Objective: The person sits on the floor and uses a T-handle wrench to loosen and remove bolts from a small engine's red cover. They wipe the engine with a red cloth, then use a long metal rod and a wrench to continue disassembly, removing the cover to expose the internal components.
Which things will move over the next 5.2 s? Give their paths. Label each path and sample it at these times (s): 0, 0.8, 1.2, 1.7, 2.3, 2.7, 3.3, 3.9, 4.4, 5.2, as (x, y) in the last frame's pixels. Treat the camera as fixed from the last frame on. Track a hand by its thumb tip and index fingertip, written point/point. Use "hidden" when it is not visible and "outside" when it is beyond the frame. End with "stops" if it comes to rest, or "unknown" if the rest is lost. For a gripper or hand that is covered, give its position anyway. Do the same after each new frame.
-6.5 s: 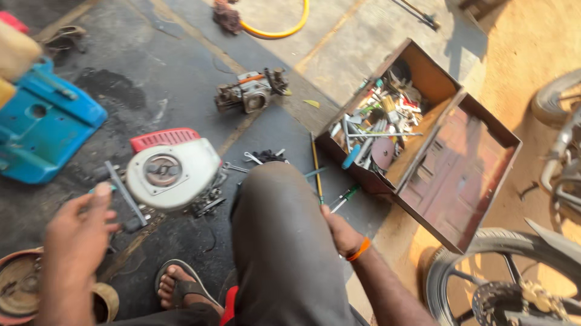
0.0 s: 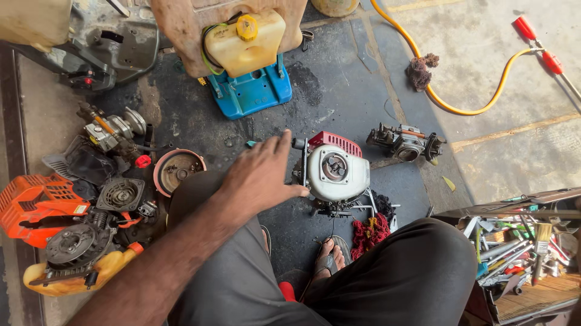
metal T-handle wrench: hidden (383, 126) (378, 123) (388, 123) (365, 102) (377, 107) (385, 111) (383, 115) (387, 114) (385, 125)
left hand: (303, 197)/(283, 129) (316, 204)/(307, 134) (315, 201)/(309, 137) (315, 203)/(310, 141) (318, 201)/(311, 139) (330, 182)/(317, 131) (351, 144)/(337, 132) (361, 146)/(340, 122) (354, 147)/(339, 128) (314, 158)/(310, 153)

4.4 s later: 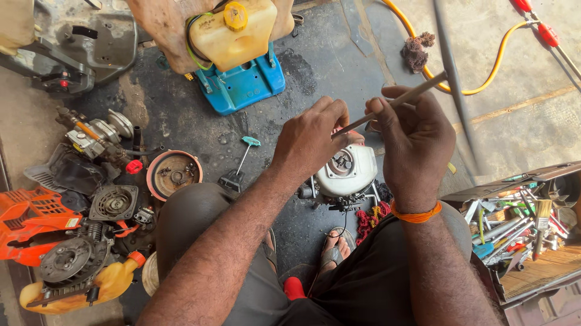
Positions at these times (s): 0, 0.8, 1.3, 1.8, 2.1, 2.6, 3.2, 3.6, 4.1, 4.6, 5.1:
metal T-handle wrench: (395, 103) (392, 115) (403, 112) (425, 149) (416, 156) (407, 164) (402, 174) (396, 178) (394, 171) (385, 164) (400, 169)
left hand: (360, 140)/(342, 120) (316, 152)/(311, 147) (316, 147)/(311, 143) (317, 134)/(324, 141) (343, 185)/(344, 173) (337, 185)/(342, 176) (317, 215)/(298, 134) (309, 191)/(307, 132) (307, 194)/(305, 136) (308, 195)/(308, 139) (311, 199)/(303, 144)
right hand: (379, 101)/(390, 82) (374, 105)/(402, 68) (420, 84)/(424, 69) (446, 123)/(450, 116) (417, 142)/(420, 132) (499, 170)/(417, 130) (492, 134)/(458, 114) (456, 133)/(435, 100) (442, 133)/(424, 101) (410, 139)/(413, 103) (525, 174)/(440, 181)

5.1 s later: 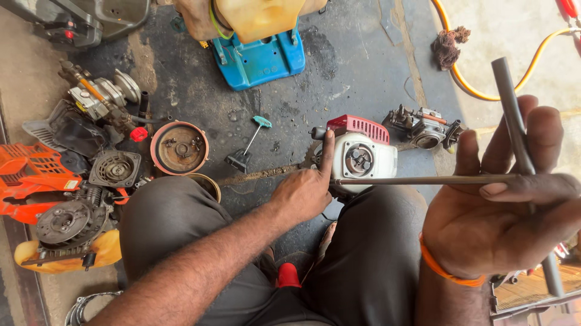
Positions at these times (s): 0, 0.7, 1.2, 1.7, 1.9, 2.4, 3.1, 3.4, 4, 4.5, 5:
metal T-handle wrench: (436, 180) (421, 180) (426, 193) (435, 204) (428, 204) (425, 192) (436, 221) (453, 197) (442, 206) (432, 212) (425, 210)
left hand: (321, 192)/(321, 134) (320, 190)/(317, 133) (326, 194)/(326, 136) (321, 189)/(328, 132) (323, 191)/(326, 135) (323, 194)/(326, 135) (325, 189)/(329, 132) (333, 197)/(329, 134) (328, 197)/(329, 136) stops
right hand: outside/(481, 200) (514, 127)/(486, 128) (529, 171)/(521, 163) (462, 174)/(443, 129) (477, 177)/(496, 171) (502, 190)/(482, 176) (547, 214)/(477, 166) outside/(525, 175) outside/(539, 217) outside/(522, 230) outside/(523, 236)

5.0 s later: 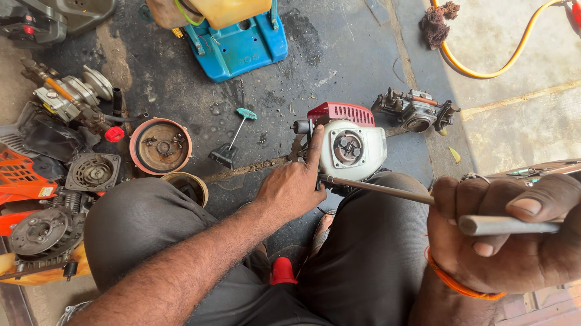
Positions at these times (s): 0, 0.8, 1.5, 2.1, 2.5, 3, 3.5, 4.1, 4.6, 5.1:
metal T-handle wrench: (413, 197) (405, 196) (386, 183) (384, 229) (524, 195) (423, 257) (394, 270) stops
long yellow screwdriver with green handle: hidden hidden hidden hidden hidden (424, 219) (412, 225) (441, 210) (501, 181) (456, 192)
left hand: (316, 189)/(310, 127) (318, 191)/(312, 130) (313, 187)/(314, 132) (313, 184)/(314, 122) (320, 188)/(314, 123) (316, 190)/(304, 123) (314, 196)/(298, 121) (311, 150)/(295, 124) (370, 184)/(382, 141) (366, 196)/(369, 180)
right hand: outside/(518, 218) (474, 195)/(460, 132) (519, 166)/(510, 167) (517, 165)/(477, 181) outside (451, 211)/(434, 221) (396, 241)/(407, 242) (451, 233)/(462, 231) (519, 211)/(519, 203) (516, 196)/(520, 191)

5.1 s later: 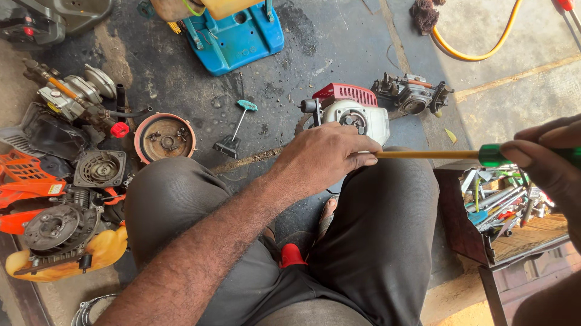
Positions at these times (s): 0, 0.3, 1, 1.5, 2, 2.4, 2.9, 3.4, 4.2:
small white engine with red cover: (354, 116) (354, 116) (355, 127) (354, 128) (355, 127) (352, 125) (344, 127) (335, 127) (335, 135)
long yellow screwdriver with green handle: (458, 155) (445, 152) (433, 159) (407, 188) (420, 179) (466, 139) (441, 260) (441, 260) hidden
left hand: (374, 165)/(376, 151) (367, 161)/(367, 151) (328, 129)/(321, 165) (331, 135)/(322, 175) (328, 134)/(322, 168) (324, 133)/(318, 161) (306, 159)/(289, 175) (301, 159)/(286, 165) (315, 166)/(303, 177)
right hand: (514, 158)/(517, 154) (498, 145)/(511, 140) (514, 182)/(499, 195) (507, 214)/(515, 223) (536, 201)/(506, 221) outside (445, 185)/(434, 195) (400, 197)/(400, 198) (348, 153)/(350, 149)

